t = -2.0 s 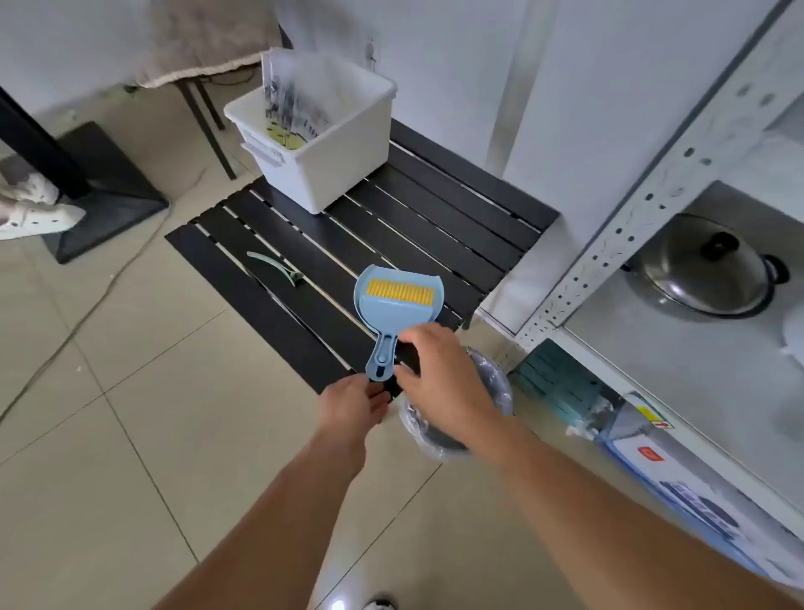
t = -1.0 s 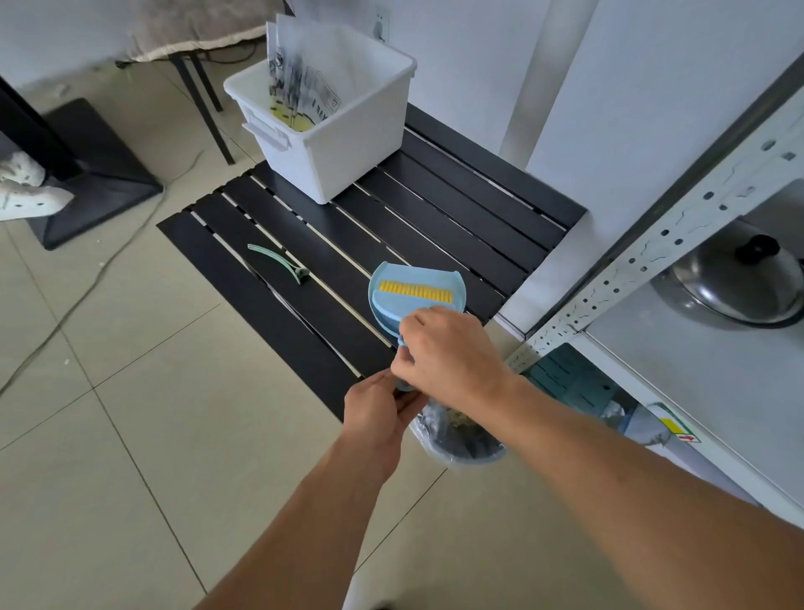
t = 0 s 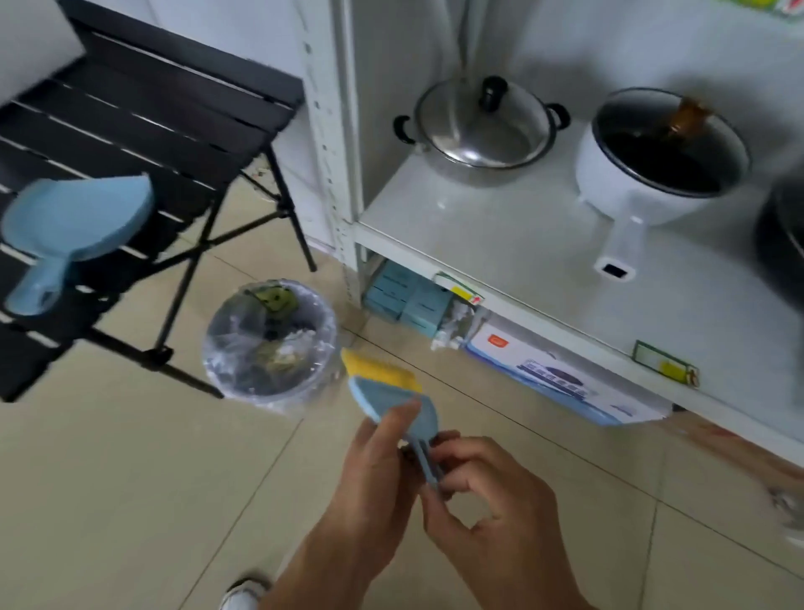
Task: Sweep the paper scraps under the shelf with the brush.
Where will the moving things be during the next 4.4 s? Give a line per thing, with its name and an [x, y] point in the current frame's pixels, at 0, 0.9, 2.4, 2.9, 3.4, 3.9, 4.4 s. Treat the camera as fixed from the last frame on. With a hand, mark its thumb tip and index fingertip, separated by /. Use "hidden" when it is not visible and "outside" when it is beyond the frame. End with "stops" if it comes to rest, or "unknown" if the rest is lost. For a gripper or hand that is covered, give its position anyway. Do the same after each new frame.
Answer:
small blue brush with yellow bristles: [394, 405] [484, 383] [451, 335] [444, 364] [432, 373] [438, 360] [435, 391]
bunch of white paper scraps: [451, 327] [451, 327] [429, 363] [425, 368] [418, 401] [421, 398] [426, 429]
left hand: [414, 401]/[433, 419] [477, 287]/[491, 265] unknown
right hand: [424, 488]/[439, 501] [501, 399]/[494, 415] [455, 349]/[446, 353] [460, 378]/[451, 388] [442, 383]/[444, 378] [462, 363]/[457, 359] [451, 394]/[452, 393]

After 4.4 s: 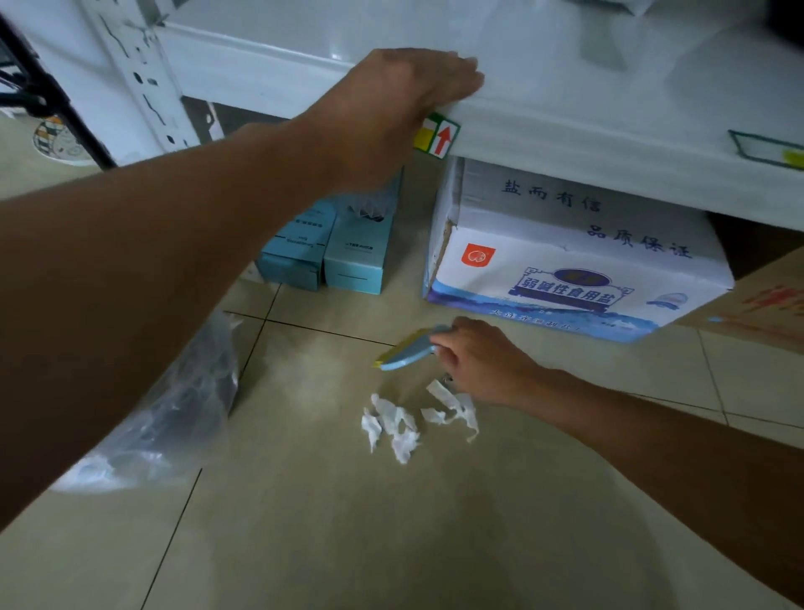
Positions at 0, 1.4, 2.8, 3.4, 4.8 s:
small blue brush with yellow bristles: [412, 350] [745, 316] hidden hidden [734, 342]
bunch of white paper scraps: [412, 420] [454, 410] stops
left hand: [402, 99]/[467, 46] outside outside outside outside
right hand: [438, 348]/[436, 349] [778, 332]/[745, 339] [700, 278]/[687, 283] [694, 289]/[688, 292] [775, 353]/[759, 368]

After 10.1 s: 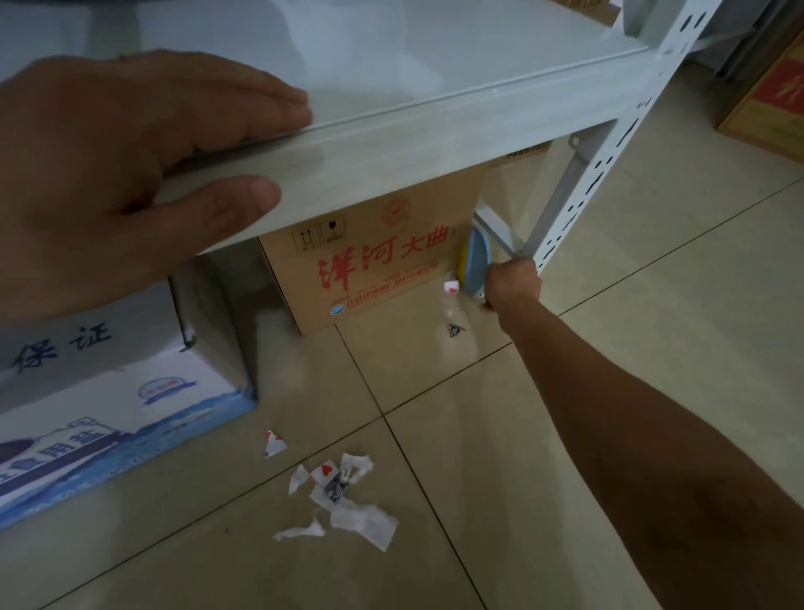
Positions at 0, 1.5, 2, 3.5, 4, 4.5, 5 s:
small blue brush with yellow bristles: hidden hidden [480, 338] [265, 477] [233, 533] outside outside

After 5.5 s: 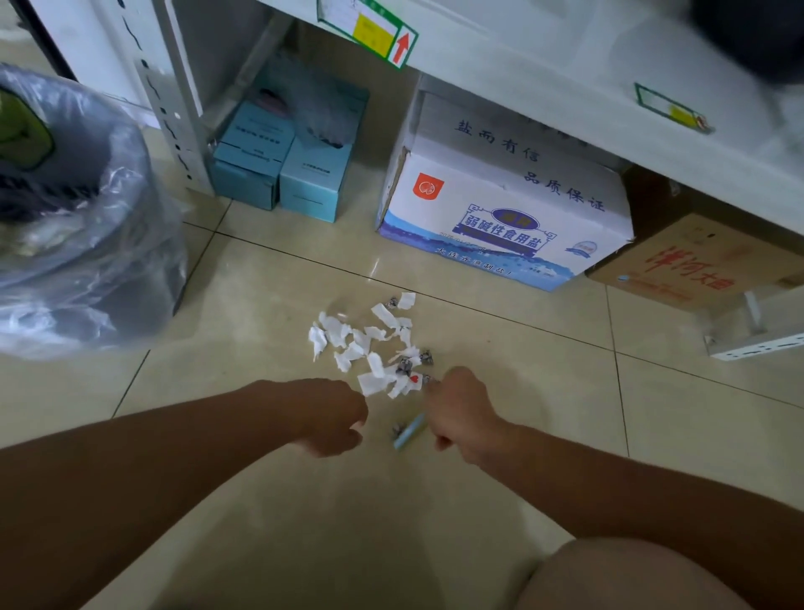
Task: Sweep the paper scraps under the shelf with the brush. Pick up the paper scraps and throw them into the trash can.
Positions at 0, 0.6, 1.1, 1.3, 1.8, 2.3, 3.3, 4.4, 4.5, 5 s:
small blue brush with yellow bristles: [411, 430] [419, 285] [310, 306] [357, 328] [396, 308] [452, 313] [478, 387] stops
bunch of white paper scraps: [367, 347] [367, 347] [355, 349] [368, 362] [382, 359] [385, 359] [385, 359] [387, 345] [389, 341] [264, 228]
left hand: [363, 431]/[364, 418] [340, 427]/[341, 413] [325, 445]/[326, 428] [324, 450]/[322, 435] [332, 446]/[334, 427] [330, 437]/[332, 418] [339, 351]/[369, 275] [378, 351]/[379, 344] [381, 349]/[381, 340] [245, 243]/[233, 239]
right hand: [439, 393]/[440, 404] [444, 297]/[440, 296] [345, 298]/[335, 306] [383, 327]/[378, 332] [425, 307]/[426, 325] [484, 308]/[468, 308] [426, 396]/[444, 328] [385, 357]/[392, 342] [389, 354]/[396, 344] [252, 264]/[265, 246]

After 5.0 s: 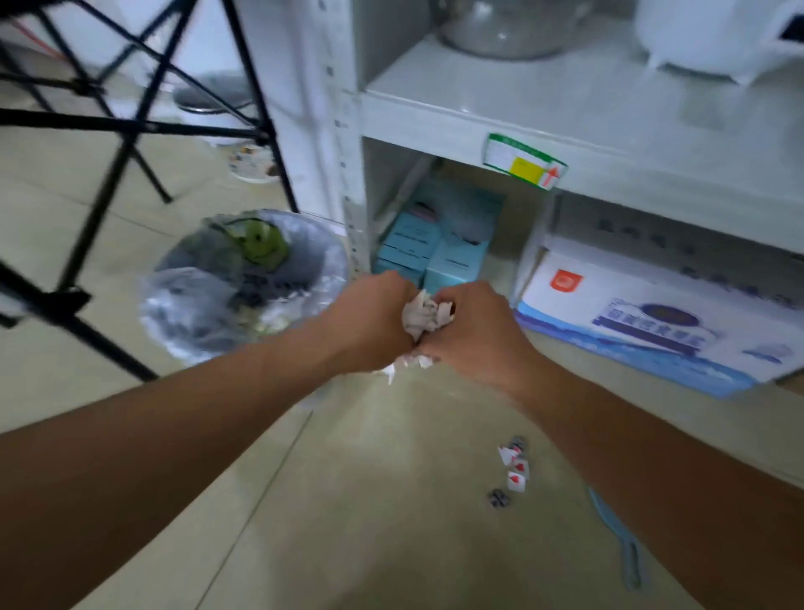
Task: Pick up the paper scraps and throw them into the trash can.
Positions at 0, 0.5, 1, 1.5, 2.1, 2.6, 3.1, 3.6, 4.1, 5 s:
bunch of white paper scraps: [422, 321] [263, 273] [271, 308] stops
bunch of torn playing card scraps: [513, 472] [513, 472] [513, 472] [513, 472] [507, 463] [504, 469] [460, 349] [254, 258] [257, 320] hidden
left hand: [412, 335]/[405, 332] [239, 293]/[244, 264] [292, 267]/[298, 257] [477, 487]/[480, 441] [507, 475]/[506, 450] [494, 466]/[495, 460] [454, 357]/[455, 342] [244, 273]/[245, 258] [240, 278]/[245, 264] [375, 332]/[375, 330]
right hand: [416, 352]/[427, 339] [258, 295]/[264, 265] [331, 266]/[323, 258] [524, 461]/[532, 451] [508, 459]/[516, 453] [508, 474]/[504, 464] [469, 357]/[458, 343] [267, 265]/[252, 257] [273, 264]/[266, 259] [524, 381]/[519, 376]

